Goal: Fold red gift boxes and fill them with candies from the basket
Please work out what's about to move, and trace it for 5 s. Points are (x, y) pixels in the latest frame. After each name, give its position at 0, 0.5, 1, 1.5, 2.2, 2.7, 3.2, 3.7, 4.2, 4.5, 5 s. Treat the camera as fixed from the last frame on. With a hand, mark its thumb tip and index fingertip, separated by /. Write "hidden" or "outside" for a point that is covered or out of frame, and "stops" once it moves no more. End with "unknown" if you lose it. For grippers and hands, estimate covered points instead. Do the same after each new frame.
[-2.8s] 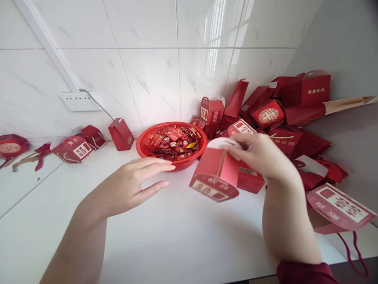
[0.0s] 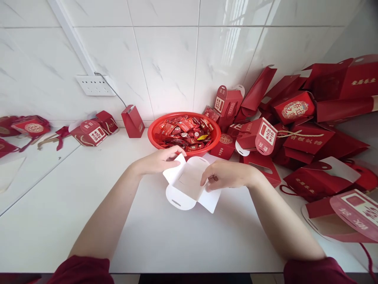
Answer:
red candy packet with gold print: hidden hidden hidden hidden hidden hidden hidden hidden hidden (197, 130) (206, 135)
left hand: (180, 163)/(187, 158) (183, 176)/(170, 180) (186, 175)/(172, 183) (199, 201)/(190, 162) (190, 197)/(182, 158) (189, 214)/(182, 167) (187, 190)/(182, 164) (188, 194)/(182, 161) (185, 192)/(181, 159) (187, 195)/(182, 160) (188, 196)/(184, 160)
right hand: (211, 190)/(202, 188) (207, 188)/(204, 192) (203, 181)/(193, 173) (193, 201)/(181, 165) (193, 194)/(202, 158) (190, 209)/(200, 168) (194, 189)/(194, 160) (200, 140)/(200, 146) (188, 137)/(186, 134) (192, 131)/(188, 127) (203, 122)/(200, 125)

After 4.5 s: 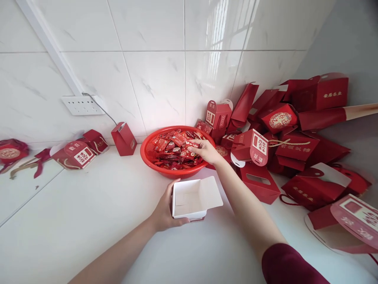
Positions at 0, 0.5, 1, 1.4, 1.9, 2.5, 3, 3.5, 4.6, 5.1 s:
red gift box with rounded flaps: (190, 200) (191, 201) (191, 201) (191, 201) (192, 201) (191, 201) (196, 210) (194, 219) (192, 201) (193, 202)
red candy packet with gold print: (193, 146) (203, 151) (192, 205) (192, 205) (192, 205) (192, 205) (192, 201) (189, 211) (185, 211) (185, 211)
red candy with white label: hidden hidden hidden hidden hidden (190, 160) (197, 156) (194, 157) (195, 205) (195, 205)
left hand: (189, 222)/(180, 180) (189, 222)/(182, 180) (189, 221)/(182, 180) (189, 221)/(182, 180) (190, 221)/(182, 180) (190, 222)/(182, 180) (192, 237)/(178, 186) (189, 233)/(178, 198) (192, 223)/(184, 182) (192, 226)/(183, 183)
right hand: (187, 148)/(183, 144) (199, 139)/(196, 142) (203, 147)/(198, 150) (188, 154)/(194, 169) (194, 157)/(190, 163) (194, 157)/(195, 163) (200, 150)/(207, 157) (197, 151)/(205, 158) (181, 168)/(176, 174) (179, 163)/(172, 165)

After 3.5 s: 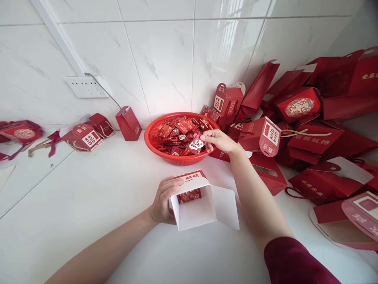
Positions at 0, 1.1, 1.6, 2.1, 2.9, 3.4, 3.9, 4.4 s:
red gift box with rounded flaps: (194, 202) (192, 186) (193, 187) (193, 188) (193, 188) (193, 188) (192, 189) (190, 186)
red candy packet with gold print: (189, 195) (185, 194) (185, 194) (185, 194) (185, 194) (185, 194) (185, 194) (180, 188)
red candy with white label: (197, 144) (195, 190) (195, 190) (195, 190) (195, 190) (195, 190) (195, 190) (191, 182)
left hand: (188, 214)/(179, 182) (191, 205)/(185, 168) (191, 208)/(185, 168) (191, 209)/(185, 168) (191, 209)/(186, 169) (191, 208)/(186, 169) (190, 208)/(185, 168) (187, 209)/(175, 167)
right hand: (200, 137)/(209, 145) (183, 154)/(178, 160) (181, 149)/(175, 151) (180, 162)/(176, 164) (172, 153)/(172, 157) (174, 151)/(178, 157) (176, 159)/(173, 158) (175, 145)/(174, 149)

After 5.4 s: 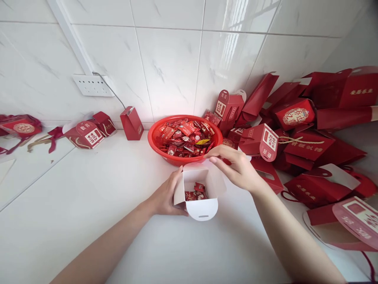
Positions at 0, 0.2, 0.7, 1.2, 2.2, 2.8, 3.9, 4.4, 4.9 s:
red gift box with rounded flaps: (197, 192) (199, 189) (203, 199) (202, 196) (178, 189) (73, 158) (69, 152) (67, 150) (68, 149)
red candy packet with gold print: (190, 196) (190, 196) (195, 203) hidden hidden hidden hidden hidden hidden
small red wrapped candy: (200, 196) (200, 196) (205, 201) hidden hidden hidden hidden hidden hidden
left hand: (189, 216)/(183, 166) (185, 201)/(176, 161) (185, 187)/(197, 178) (190, 185)/(192, 171) (180, 199)/(188, 181) (81, 156)/(70, 146) unknown
right hand: (213, 161)/(207, 161) (236, 189)/(230, 160) (214, 237)/(208, 179) (214, 196)/(208, 176) (216, 197)/(211, 175) (208, 205)/(201, 185) (208, 205)/(200, 187) stops

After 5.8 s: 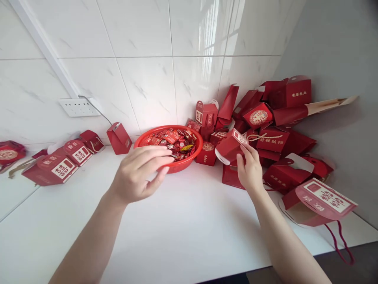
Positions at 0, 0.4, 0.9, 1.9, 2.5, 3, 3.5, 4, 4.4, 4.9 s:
red gift box with cord handle: (232, 148) (193, 188) (189, 186) (187, 191) (193, 197) (187, 197) (189, 206) (191, 203) (185, 200) (184, 198)
left hand: (163, 169)/(175, 162) (183, 180)/(186, 182) (179, 185)/(164, 197) (173, 193)/(166, 206) (182, 191)/(171, 200) (183, 176)/(180, 179) (184, 186)/(186, 187) (181, 187)/(192, 179) (176, 181)/(186, 178) (177, 177)/(186, 179)
right hand: (238, 156)/(239, 146) (205, 186)/(200, 170) (205, 179)/(201, 173) (201, 183)/(195, 182) (206, 194)/(216, 199) (203, 202)/(213, 207) (204, 200)/(214, 207) (198, 199)/(195, 197) (201, 197)/(194, 211) (190, 213)/(186, 208)

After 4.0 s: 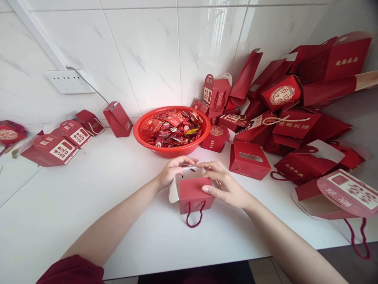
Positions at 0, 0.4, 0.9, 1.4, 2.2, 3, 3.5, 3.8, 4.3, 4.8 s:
red gift box with cord handle: (194, 190) (188, 186) (187, 185) (184, 183) (183, 179) (182, 176) stops
dark red candy with white lettering: hidden hidden hidden hidden hidden hidden hidden (170, 137) (173, 134) (173, 170)
left hand: (184, 174)/(196, 166) (178, 167)/(189, 164) (179, 163)/(190, 166) (178, 205)/(175, 162) (180, 194)/(179, 164) stops
right hand: (203, 188)/(199, 185) (207, 187)/(198, 201) (193, 202)/(189, 196) (191, 194)/(193, 159) (198, 181)/(197, 152) unknown

